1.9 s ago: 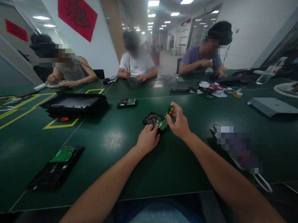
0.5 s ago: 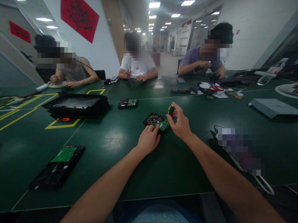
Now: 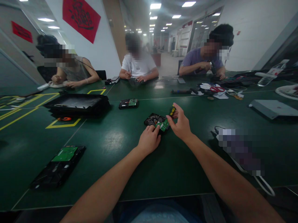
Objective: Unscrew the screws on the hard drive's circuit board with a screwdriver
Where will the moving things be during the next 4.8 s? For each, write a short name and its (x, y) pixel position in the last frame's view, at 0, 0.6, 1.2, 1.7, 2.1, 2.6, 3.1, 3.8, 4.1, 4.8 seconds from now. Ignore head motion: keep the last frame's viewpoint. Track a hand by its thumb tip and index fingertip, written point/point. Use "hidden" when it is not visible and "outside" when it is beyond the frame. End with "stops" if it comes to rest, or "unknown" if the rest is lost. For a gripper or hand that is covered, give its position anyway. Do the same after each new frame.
yellow and black screwdriver: (172, 112) (172, 112) (171, 112) (169, 112) (169, 112) (168, 113) (167, 115) (169, 114) (170, 113) (183, 113)
right hand: (168, 117)/(174, 103) (169, 116)/(175, 102) (169, 117)/(175, 103) (168, 116)/(170, 102) (168, 117)/(171, 103) (169, 117)/(170, 104) (166, 119)/(169, 105) (169, 119)/(172, 104) (167, 119)/(174, 104) (179, 114)/(182, 103)

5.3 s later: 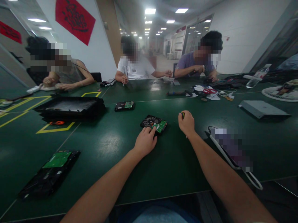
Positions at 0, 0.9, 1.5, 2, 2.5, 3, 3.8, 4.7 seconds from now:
yellow and black screwdriver: (183, 119) (185, 123) hidden hidden hidden (188, 125) (182, 129) (182, 130)
right hand: (181, 113)/(181, 112) (180, 115)/(180, 111) (180, 117)/(179, 112) (178, 115)/(179, 112) (178, 116)/(176, 113) (183, 116)/(181, 113) (176, 122)/(176, 121) (175, 122)/(174, 122)

